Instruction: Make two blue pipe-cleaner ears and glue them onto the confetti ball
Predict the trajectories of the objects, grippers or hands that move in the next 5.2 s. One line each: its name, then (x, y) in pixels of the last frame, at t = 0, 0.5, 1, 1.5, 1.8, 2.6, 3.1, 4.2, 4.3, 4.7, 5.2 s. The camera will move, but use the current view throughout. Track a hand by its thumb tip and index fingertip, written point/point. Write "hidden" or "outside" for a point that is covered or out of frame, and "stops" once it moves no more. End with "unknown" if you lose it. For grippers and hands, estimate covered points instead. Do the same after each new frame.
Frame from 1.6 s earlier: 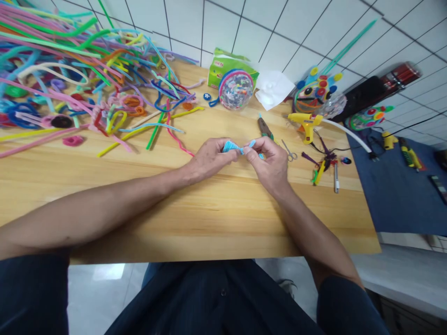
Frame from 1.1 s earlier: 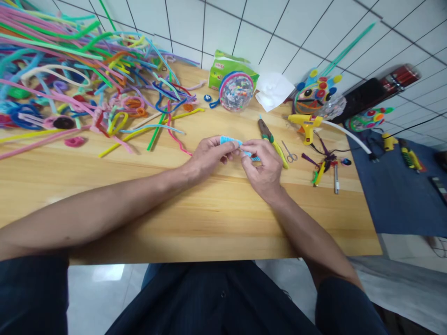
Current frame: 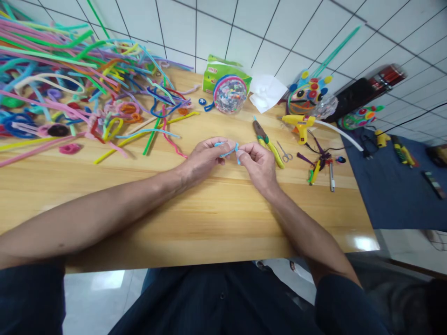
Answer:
blue pipe-cleaner ear: (226, 150) (229, 158) (229, 159) (230, 158) (228, 155) (229, 150) (235, 153) (240, 163) (241, 164) (236, 156) (237, 157)
left hand: (240, 145)/(233, 150) (240, 148)/(232, 154) (243, 147)/(231, 156) (244, 147)/(231, 155) (240, 141)/(229, 149) (236, 153)/(239, 152) (243, 151)/(239, 154) (246, 156)/(236, 158) (246, 158)/(236, 159) (240, 148)/(231, 151) (243, 152)/(234, 153)
right hand: (236, 151)/(238, 156) (239, 157)/(241, 159) (238, 155)/(241, 158) (236, 152)/(237, 150) (236, 151)/(240, 155) (234, 149)/(239, 155) (235, 147)/(244, 152) (239, 145)/(245, 150) (239, 144)/(245, 148) (241, 149)/(241, 149) (238, 151)/(235, 149)

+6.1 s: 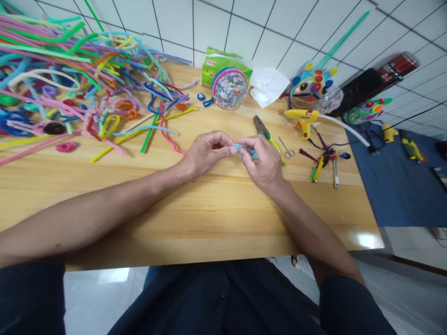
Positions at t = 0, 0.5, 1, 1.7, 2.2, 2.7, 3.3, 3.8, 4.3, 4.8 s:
blue pipe-cleaner ear: (239, 150) (238, 156) (238, 153) (236, 159) (239, 156) (239, 157) (236, 155) stops
left hand: (243, 151)/(231, 151) (240, 151)/(232, 151) (231, 143)/(233, 148) (241, 148)/(232, 149) (242, 147)/(236, 147) (242, 147)/(234, 149) (239, 144)/(232, 148) stops
right hand: (239, 149)/(235, 146) (237, 147)/(236, 149) (239, 148)/(239, 151) (234, 147)/(238, 152) (236, 145)/(240, 149) (238, 147)/(238, 149) (237, 147)/(239, 148) (236, 149)/(238, 153) (234, 145)/(239, 150) (235, 150)/(237, 155)

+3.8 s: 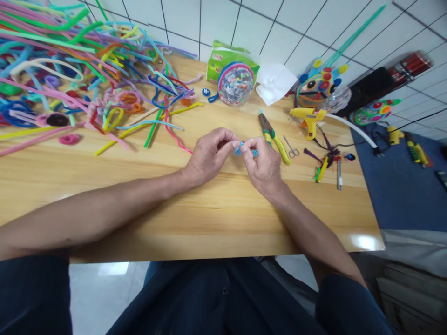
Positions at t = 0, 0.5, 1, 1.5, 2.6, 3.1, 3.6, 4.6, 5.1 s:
blue pipe-cleaner ear: (238, 150) (240, 155) (238, 153) (247, 152) (239, 146) (237, 149) (238, 148) (241, 143) (242, 141)
left hand: (242, 141)/(236, 146) (242, 142)/(236, 146) (243, 144)/(238, 149) (246, 140)/(246, 143) (240, 130)/(234, 137) (240, 140)/(233, 142) (241, 136)/(232, 137) (249, 148)/(234, 152) (248, 146)/(233, 149)
right hand: (241, 146)/(243, 150) (239, 142)/(244, 148) (240, 148)/(242, 153) (240, 143)/(241, 147) (237, 142)/(241, 149) (235, 145)/(240, 151) (236, 144)/(240, 149) (242, 138)/(242, 148) (248, 133)/(245, 148)

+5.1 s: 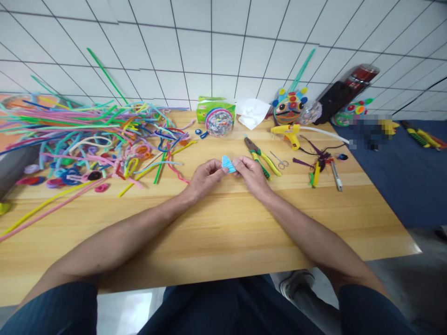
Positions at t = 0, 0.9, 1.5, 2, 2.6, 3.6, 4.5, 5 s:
blue pipe-cleaner ear: (228, 165) (221, 154) (222, 155) (220, 152) (217, 153) (219, 152) stops
blue pipe-cleaner ear: hidden (247, 170) (223, 152) (222, 151) (219, 152) (220, 151) stops
left hand: (232, 169)/(222, 172) (225, 159)/(218, 160) (224, 158)/(222, 159) (223, 155)/(221, 156) (218, 156)/(216, 161) (220, 155)/(219, 158) (223, 154)/(224, 158) (223, 158)/(224, 161)
right hand: (230, 159)/(233, 170) (250, 170)/(247, 169) (223, 149)/(228, 152) (225, 145)/(229, 150) (221, 152)/(224, 154) (223, 155)/(219, 148) stops

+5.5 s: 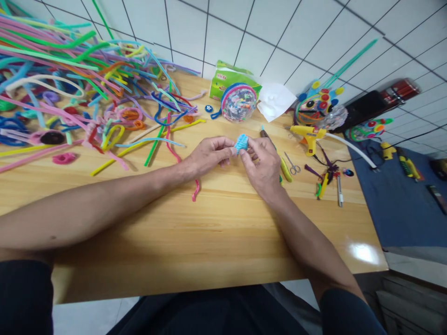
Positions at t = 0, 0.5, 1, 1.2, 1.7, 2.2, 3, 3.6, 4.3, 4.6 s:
blue pipe-cleaner ear: (240, 144) (241, 142) (234, 89) (232, 75) (235, 81) stops
blue pipe-cleaner ear: (242, 142) (245, 139) (271, 87) (261, 84) (257, 88) stops
left hand: (242, 152)/(237, 152) (239, 145)/(233, 148) (230, 99)/(222, 103) (226, 82)/(223, 85) (229, 87)/(224, 93) (227, 87)/(224, 94) (230, 87)/(225, 94) (228, 88)/(226, 94) (231, 86)/(225, 94) (231, 86)/(225, 94)
right hand: (242, 149)/(238, 139) (240, 146)/(244, 133) (272, 90)/(274, 94) (263, 85)/(265, 87) (258, 87)/(261, 93) (259, 82)/(260, 94) stops

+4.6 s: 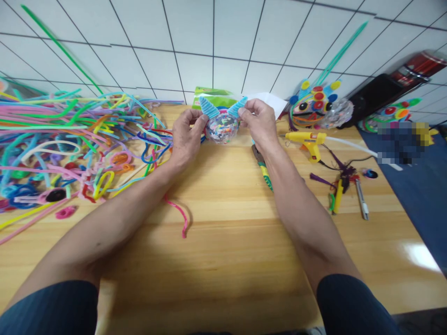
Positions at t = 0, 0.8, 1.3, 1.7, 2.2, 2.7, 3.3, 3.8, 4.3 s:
blue pipe-cleaner ear: (208, 108) (208, 108) (208, 108) (208, 107) (207, 109) (209, 107) (209, 109) (209, 109) (200, 101)
left hand: (207, 112)/(204, 120) (207, 112)/(204, 119) (205, 112)/(203, 120) (205, 113)/(203, 120) (205, 113)/(201, 119) (204, 115)/(203, 121) (204, 116)/(203, 122) (204, 117)/(203, 122) (196, 108)/(190, 111)
right hand: (235, 102)/(240, 112) (235, 104)/(239, 112) (235, 108)/(239, 114) (236, 110)/(241, 114) stops

